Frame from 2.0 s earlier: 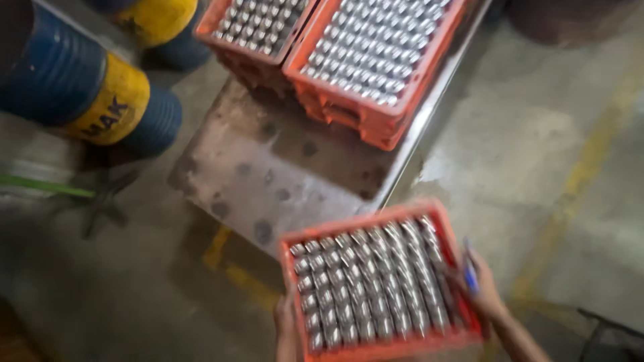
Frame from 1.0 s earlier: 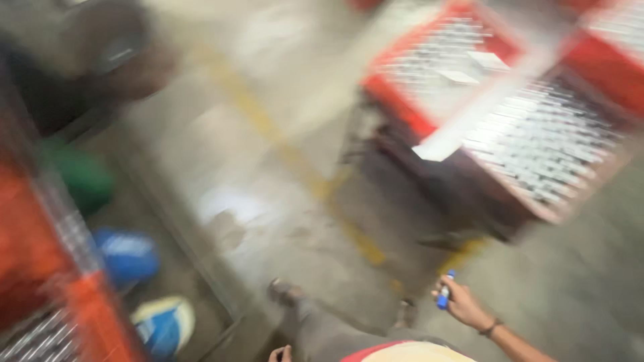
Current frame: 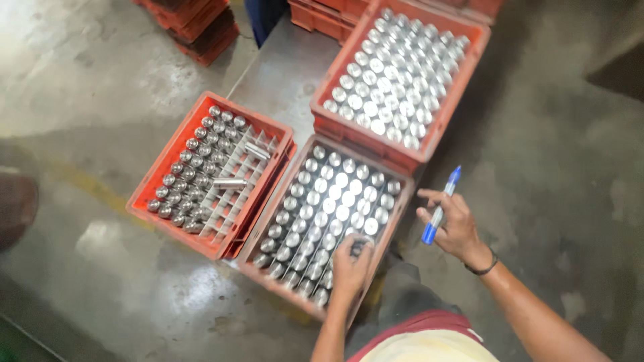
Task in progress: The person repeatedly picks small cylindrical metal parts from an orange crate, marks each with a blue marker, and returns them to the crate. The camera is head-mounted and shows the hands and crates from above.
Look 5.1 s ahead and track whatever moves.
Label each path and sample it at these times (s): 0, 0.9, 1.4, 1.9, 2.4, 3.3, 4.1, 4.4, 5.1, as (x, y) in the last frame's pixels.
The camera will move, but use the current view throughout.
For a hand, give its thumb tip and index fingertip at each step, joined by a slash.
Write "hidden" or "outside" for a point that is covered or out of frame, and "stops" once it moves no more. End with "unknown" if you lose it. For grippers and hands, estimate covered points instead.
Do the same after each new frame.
orange crate full of metal cylinders: (401, 76) (393, 123) (351, 180) (322, 201) (323, 192) (317, 200) (325, 187) (330, 188) (324, 139)
blue marker: (441, 206) (443, 175) (434, 125) (394, 143) (394, 117) (394, 127) (378, 122) (372, 112) hidden
small metal cylinder: hidden (416, 192) (349, 265) (337, 277) (325, 289) (326, 314) (315, 312) (324, 311) (324, 315)
left hand: (374, 235)/(372, 235) (384, 171)/(357, 160) (312, 235)/(293, 216) (286, 268)/(266, 249) (308, 275)/(296, 287) (310, 303)/(298, 311) (302, 306)/(271, 322) (320, 310)/(300, 318) (265, 334)/(260, 338)
right hand: (414, 206)/(420, 187) (432, 197)/(435, 175) (410, 148)/(415, 111) (373, 165)/(370, 129) (374, 130)/(376, 112) (377, 145)/(379, 129) (355, 141)/(360, 119) (350, 136)/(356, 112) (462, 74)/(463, 77)

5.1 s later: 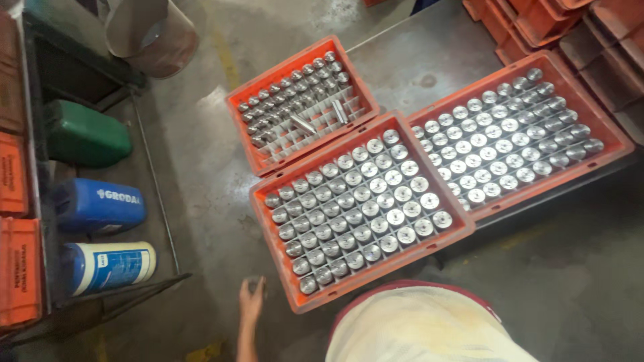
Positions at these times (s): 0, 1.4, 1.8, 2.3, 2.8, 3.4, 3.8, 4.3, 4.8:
blue marker: hidden (432, 240) (428, 245) (386, 304) (388, 293) (404, 262) (403, 268) (391, 281) (403, 271)
small metal cylinder: (308, 285) (315, 280) (298, 280) (326, 264) (322, 268) (312, 278) stops
small metal cylinder: (301, 266) (301, 266) (301, 266) (301, 266) (301, 266) (301, 266) (276, 269) (326, 262) (302, 263)
left hand: (264, 265)/(261, 264) (320, 278)/(312, 275) (294, 276)/(296, 260) (309, 260)/(320, 247) (316, 261)/(320, 253) (316, 273)/(295, 261) (256, 277)/(274, 252) (308, 250)/(319, 239) (312, 263)/(292, 254)
right hand: (575, 193)/(579, 195) (404, 240)/(399, 227) (406, 244)/(397, 235) (363, 297)/(353, 288) (366, 293)/(357, 283) (383, 261)/(373, 250) (376, 270)/(367, 258) (360, 288)/(354, 280) (377, 270)/(368, 258)

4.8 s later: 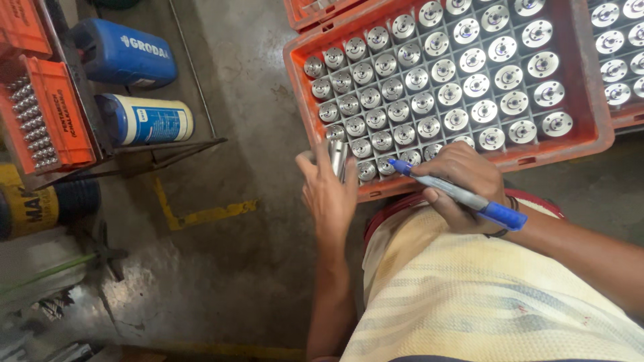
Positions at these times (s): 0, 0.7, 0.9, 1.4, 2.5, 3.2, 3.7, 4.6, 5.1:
blue marker: (458, 195) (493, 189) (475, 206) (450, 214) (478, 206) (469, 210) (504, 196) (485, 221) (528, 198)
small metal cylinder: (361, 148) (352, 153) (344, 169) (377, 162) hidden hidden hidden (367, 149) (367, 149)
small metal cylinder: (382, 141) (382, 141) (382, 141) hidden (362, 143) (397, 153) (377, 143) hidden hidden
small metal cylinder: (404, 134) (404, 134) (404, 134) hidden hidden hidden hidden (416, 150) (397, 143)
left hand: (349, 160)/(328, 147) (364, 157)/(345, 145) (309, 162)/(339, 144) (370, 146)/(375, 134) (356, 141)/(358, 127) (389, 139)/(396, 131) (402, 148)/(383, 133) (421, 135)/(418, 125) (403, 151)/(389, 127)
right hand: (426, 188)/(419, 172) (453, 176)/(449, 161) (438, 198)/(431, 179) (422, 211)/(416, 197) (447, 195)/(441, 179) (440, 207)/(434, 191) (476, 188)/(469, 168) (464, 209)/(458, 193) (499, 187)/(492, 168)

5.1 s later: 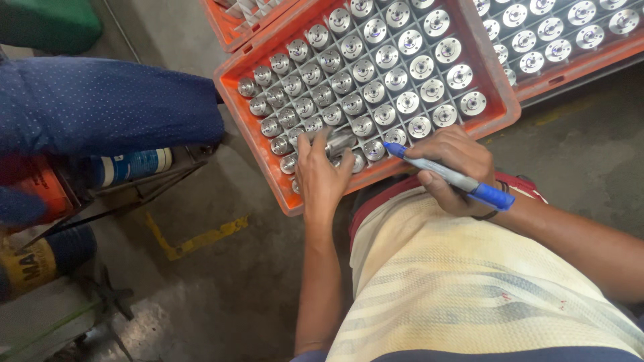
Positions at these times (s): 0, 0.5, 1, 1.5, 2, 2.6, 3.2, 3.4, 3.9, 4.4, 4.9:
blue marker: (449, 176) (453, 170) (430, 199) (445, 183) (474, 162) (447, 196) (464, 169) (462, 177) (477, 160) (482, 153) (467, 173)
small metal cylinder: (362, 126) (347, 135) (356, 134) (365, 140) (364, 125) hidden hidden hidden hidden hidden hidden
small metal cylinder: (384, 115) (384, 115) (384, 115) (384, 115) (384, 115) (361, 118) (385, 129) (385, 121) (386, 117) stops
small metal cylinder: (374, 92) (374, 92) (374, 92) (374, 92) (374, 92) (374, 92) (374, 92) (374, 92) (374, 92) (346, 81) (352, 102)
left hand: (347, 149)/(329, 129) (372, 134)/(343, 123) (338, 116)/(362, 109) (370, 123)/(368, 114) (382, 129)/(361, 109) (333, 98)/(367, 87) (388, 108)/(387, 101) (392, 111)/(389, 109) (389, 98)/(364, 92) (363, 80)/(345, 81) (353, 98)/(355, 84)
right hand: (423, 171)/(414, 154) (427, 165)/(417, 147) (409, 187)/(403, 172) (414, 180)/(407, 165) (446, 155)/(439, 137) (425, 180)/(416, 167) (430, 169)/(426, 152) (435, 170)/(429, 153) (451, 151)/(444, 136) (453, 144)/(448, 127) (438, 165)/(432, 148)

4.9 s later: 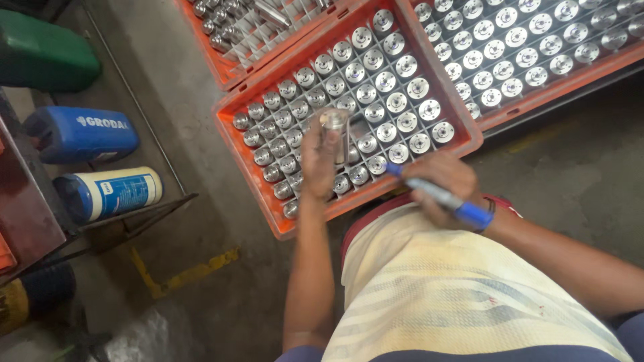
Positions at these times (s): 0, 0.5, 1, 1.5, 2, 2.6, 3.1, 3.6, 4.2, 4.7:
blue marker: (440, 195) (428, 194) (441, 184) (452, 177) (427, 200) (451, 195) (448, 186) (413, 203) (428, 197) (426, 189)
small metal cylinder: (335, 135) (363, 155) (354, 134) (357, 123) stops
small metal cylinder: (377, 164) (377, 164) (377, 164) (377, 164) (368, 152) (372, 151) (390, 161) (390, 161) (390, 161) hidden
small metal cylinder: (358, 175) hidden hidden hidden hidden hidden (356, 175) (355, 160) (350, 159) (359, 164)
left hand: (336, 131)/(337, 119) (365, 139)/(362, 130) (364, 137)/(350, 120) (390, 173)/(363, 168) (345, 135)/(375, 133) (372, 145)/(372, 142) (367, 180)/(344, 174) (334, 140)/(363, 138) (363, 157)/(357, 150) (352, 189)/(328, 187)
right hand: (414, 188)/(408, 174) (402, 194)/(396, 179) (417, 179)/(412, 162) (430, 169)/(423, 154) (403, 197)/(397, 183) (423, 191)/(416, 176) (426, 182)/(418, 167) (389, 200)/(383, 189) (400, 195)/(394, 182) (403, 187)/(394, 173)

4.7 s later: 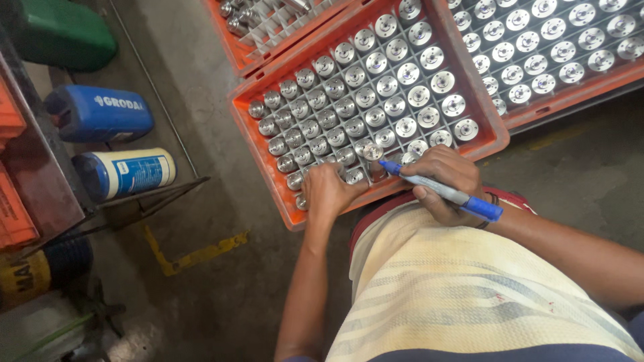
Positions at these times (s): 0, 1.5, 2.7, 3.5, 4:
blue marker: (441, 190) (382, 164) (387, 208) (404, 196) (409, 192)
small metal cylinder: (352, 177) (340, 184) (332, 174) (326, 187) (333, 187)
left hand: (365, 184)/(341, 179) (357, 185)/(345, 175) (314, 163)/(328, 151) (322, 193)/(315, 179) (308, 199)/(285, 176)
right hand: (417, 187)/(410, 171) (365, 172)/(358, 156) (368, 211)/(357, 199) (382, 191)/(375, 178) (383, 188)/(374, 175)

